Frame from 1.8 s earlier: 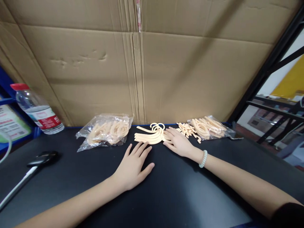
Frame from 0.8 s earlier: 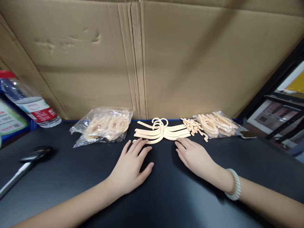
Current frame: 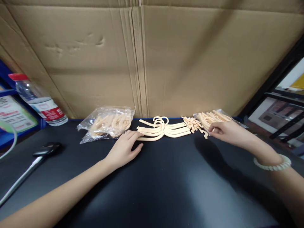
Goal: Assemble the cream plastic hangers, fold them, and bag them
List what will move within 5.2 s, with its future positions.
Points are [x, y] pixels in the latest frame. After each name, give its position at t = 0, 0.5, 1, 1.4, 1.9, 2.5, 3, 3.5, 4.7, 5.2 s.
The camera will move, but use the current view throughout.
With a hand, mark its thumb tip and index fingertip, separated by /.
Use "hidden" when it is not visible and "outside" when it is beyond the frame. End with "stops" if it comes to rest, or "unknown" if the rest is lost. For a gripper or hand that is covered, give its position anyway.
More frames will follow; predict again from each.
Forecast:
cream plastic hanger body: [164, 134] [164, 134] [164, 134] [164, 134] [163, 135] [167, 141] [166, 139] [164, 134] [163, 130] [160, 129]
small cream hooked hanger extension: [205, 133] [206, 134] [204, 135] [202, 134] [202, 131] [205, 126] [203, 128] [201, 131] [200, 127] [197, 127]
left hand: [141, 144]/[144, 138] [142, 145]/[146, 139] [142, 146]/[146, 139] [143, 145]/[147, 139] [142, 144]/[145, 141] [139, 143]/[140, 147] [140, 144]/[142, 146] [138, 142]/[140, 144] [139, 142]/[141, 143] [141, 146]/[141, 146]
right hand: [210, 132]/[211, 134] [215, 136]/[205, 135] [209, 135]/[205, 138] [204, 134]/[200, 136] [201, 132]/[199, 133] [200, 127]/[204, 127] [196, 136]/[201, 133] [197, 140]/[198, 139] [188, 135]/[194, 135] [190, 132]/[189, 130]

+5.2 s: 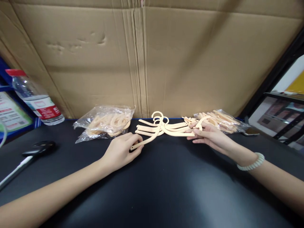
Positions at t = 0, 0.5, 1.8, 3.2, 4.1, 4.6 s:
cream plastic hanger body: [161, 127] [167, 143] [164, 145] [163, 141] stops
small cream hooked hanger extension: [200, 124] [207, 132] [199, 144] [204, 143] stops
left hand: [141, 144]/[140, 144] [140, 150]/[141, 151] [140, 151]/[140, 153] [139, 140]/[143, 139] [137, 136]/[140, 139] [140, 138]/[143, 136]
right hand: [192, 129]/[191, 128] [205, 120]/[208, 127] [190, 150]/[193, 150] [199, 128]/[195, 128] [205, 119]/[201, 118] [209, 113]/[209, 114]

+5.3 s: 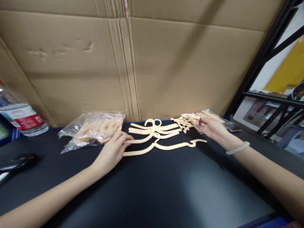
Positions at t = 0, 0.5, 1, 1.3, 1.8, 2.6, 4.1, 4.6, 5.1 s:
cream plastic hanger body: [153, 132] [150, 126] [152, 125] [153, 127] [154, 127] [152, 128] [151, 133] [153, 135] [152, 127]
small cream hooked hanger extension: [194, 117] [195, 110] [196, 118] [192, 118] [190, 122] [191, 117] [189, 126] stops
left hand: [130, 141]/[133, 142] [123, 141]/[133, 136] [127, 141]/[131, 142] [129, 142]/[132, 142] [129, 141]/[133, 141] [129, 142]/[131, 143] stops
right hand: [197, 115]/[201, 116] [201, 113]/[203, 113] [196, 117]/[197, 113] [193, 118]/[195, 115] [189, 120]/[186, 123] [185, 128]/[188, 128] [183, 135]/[186, 136] [181, 137]/[187, 135] [181, 133]/[187, 132]

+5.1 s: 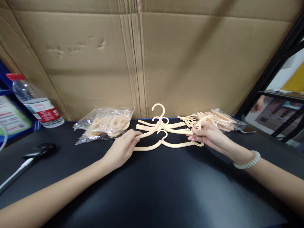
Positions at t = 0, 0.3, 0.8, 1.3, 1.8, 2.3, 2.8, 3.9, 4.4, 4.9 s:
cream plastic hanger body: [160, 124] [160, 125] [162, 135] [163, 142] stops
small cream hooked hanger extension: [199, 123] [200, 122] [207, 134] [204, 142] stops
left hand: [139, 138]/[142, 136] [139, 139]/[141, 137] [138, 148]/[138, 149] [136, 150]/[136, 154] [140, 150]/[142, 149] [142, 153]/[145, 150] [142, 151]/[145, 150] [141, 142]/[143, 136] [145, 141]/[145, 129] [141, 137]/[142, 130]
right hand: [189, 131]/[195, 130] [195, 122]/[194, 125] [208, 132]/[205, 130] [204, 144]/[206, 143] [201, 148]/[196, 140] [197, 149]/[194, 146] [196, 148]/[195, 145] [202, 127]/[200, 129] [192, 132]/[187, 129] [184, 132]/[183, 132]

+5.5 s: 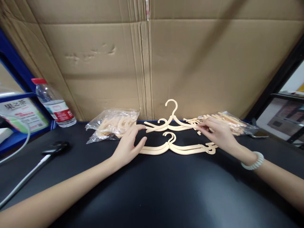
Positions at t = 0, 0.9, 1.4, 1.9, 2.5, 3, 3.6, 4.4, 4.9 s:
cream plastic hanger body: [171, 118] [165, 128] [165, 128] [164, 128] [163, 128] [163, 129] [163, 130] [165, 135] [161, 125]
small cream hooked hanger extension: hidden hidden [205, 127] [203, 118] [192, 120] [212, 125] [206, 127] [204, 129] [205, 127]
left hand: [145, 137]/[146, 129] [146, 140]/[148, 140] [147, 139]/[148, 140] [146, 139]/[148, 139] [145, 139]/[146, 142] [145, 139]/[146, 141] [145, 140]/[146, 142] [145, 141]/[146, 142] [144, 139]/[148, 138]
right hand: [197, 126]/[197, 129] [204, 128]/[201, 129] [211, 132]/[202, 133] [210, 121]/[203, 120] [203, 123]/[201, 122] [199, 128]/[201, 129] [197, 135]/[198, 138] [196, 138]/[200, 142] [195, 133]/[196, 135]

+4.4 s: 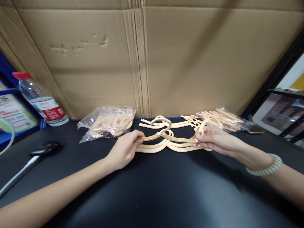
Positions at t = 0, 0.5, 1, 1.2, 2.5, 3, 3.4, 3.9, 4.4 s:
cream plastic hanger body: [162, 133] [158, 122] [159, 126] [161, 136] [167, 141] [167, 138] stops
small cream hooked hanger extension: [202, 126] [204, 124] [210, 122] [210, 130] [209, 141] [207, 138] stops
left hand: [141, 139]/[143, 141] [140, 138]/[144, 137] [143, 140]/[142, 141] [143, 143]/[142, 146] [143, 155]/[144, 157] [144, 149]/[146, 153] [142, 149]/[146, 149] [140, 145]/[144, 147] [140, 145]/[144, 146]
right hand: [194, 136]/[198, 139] [194, 130]/[195, 133] [211, 118]/[211, 119] [211, 128]/[211, 128] [204, 151]/[198, 145] [200, 146]/[196, 141] [197, 133]/[195, 128] [201, 123]/[199, 126] [205, 122]/[203, 124]

